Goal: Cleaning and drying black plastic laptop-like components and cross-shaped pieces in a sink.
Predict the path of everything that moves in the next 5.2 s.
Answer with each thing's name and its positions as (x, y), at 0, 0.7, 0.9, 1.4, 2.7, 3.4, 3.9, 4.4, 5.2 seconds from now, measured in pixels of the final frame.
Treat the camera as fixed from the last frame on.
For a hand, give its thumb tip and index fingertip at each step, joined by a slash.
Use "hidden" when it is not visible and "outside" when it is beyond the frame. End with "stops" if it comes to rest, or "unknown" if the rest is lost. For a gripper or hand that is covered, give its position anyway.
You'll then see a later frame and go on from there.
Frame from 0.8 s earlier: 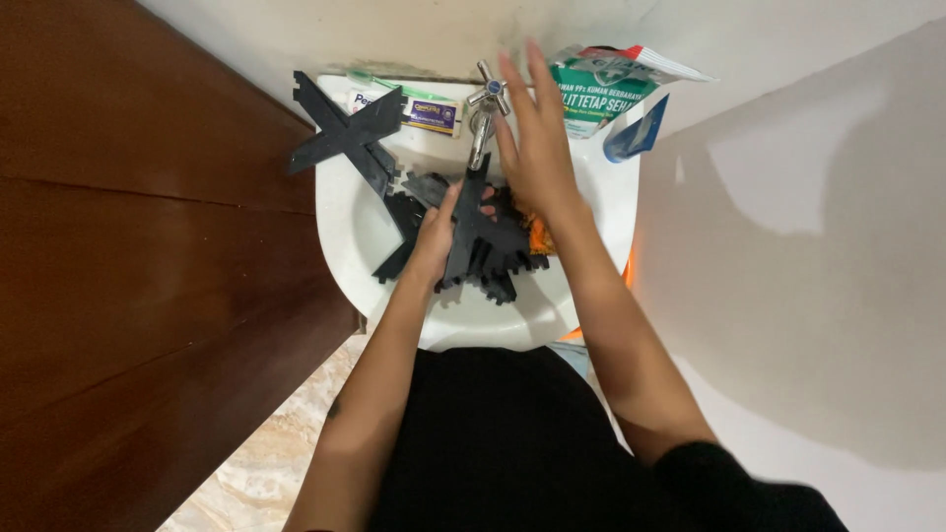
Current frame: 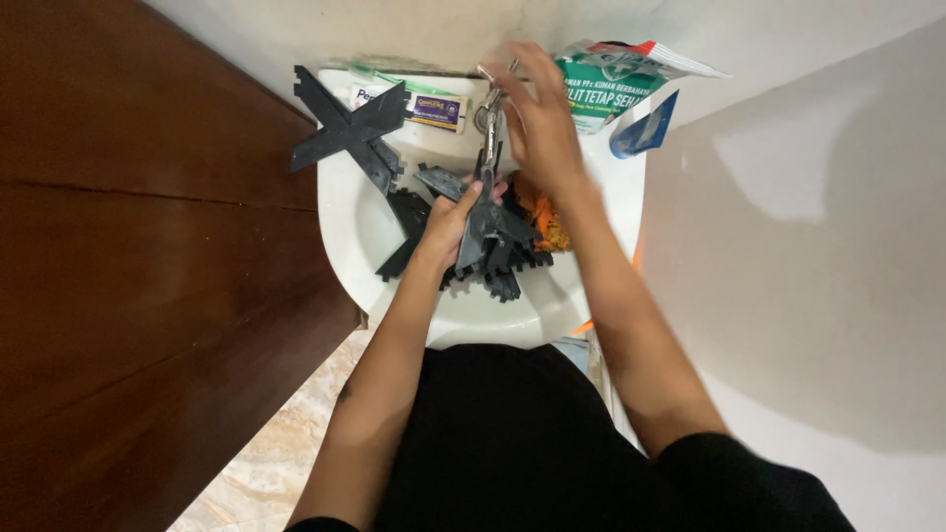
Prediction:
black cross-shaped plastic piece: (482, 219) (476, 232) (495, 240) (436, 252) (465, 281) (431, 231) (420, 265) (446, 269) (485, 229)
orange chenille cleaning cloth: (548, 223) (548, 223) (548, 223) (555, 215) (447, 209) (456, 262) (542, 203) (535, 200) (535, 200)
left hand: (473, 179)/(493, 176) (442, 183)/(509, 199) (485, 194)/(511, 210) (434, 221)/(442, 214) (407, 214)/(460, 193) (347, 208)/(441, 183) (393, 224)/(421, 205) (438, 233)/(454, 218) (444, 223)/(451, 214)
right hand: (514, 106)/(491, 66) (470, 253)/(469, 214) (533, 238)/(526, 221) (560, 210)/(575, 192) (421, 207)/(431, 189) (460, 277)/(452, 248) (535, 188)/(551, 148) (477, 103)/(479, 72) (513, 254)/(490, 217)

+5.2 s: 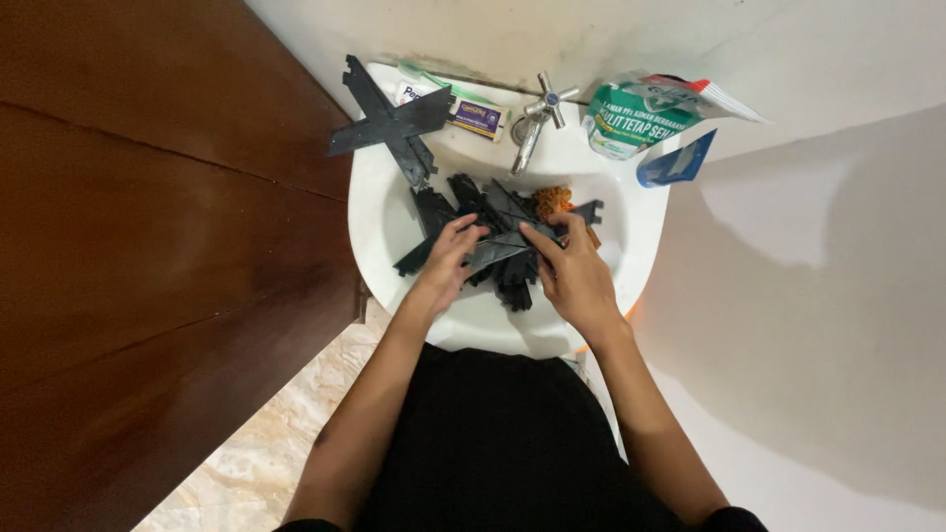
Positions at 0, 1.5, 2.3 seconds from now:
black cross-shaped plastic piece: (511, 236) (372, 126) (386, 139)
left hand: (471, 226)/(476, 218) (376, 185)/(375, 177) (465, 221)/(445, 183)
right hand: (540, 264)/(523, 226) (385, 168)/(384, 130) (543, 253)/(560, 217)

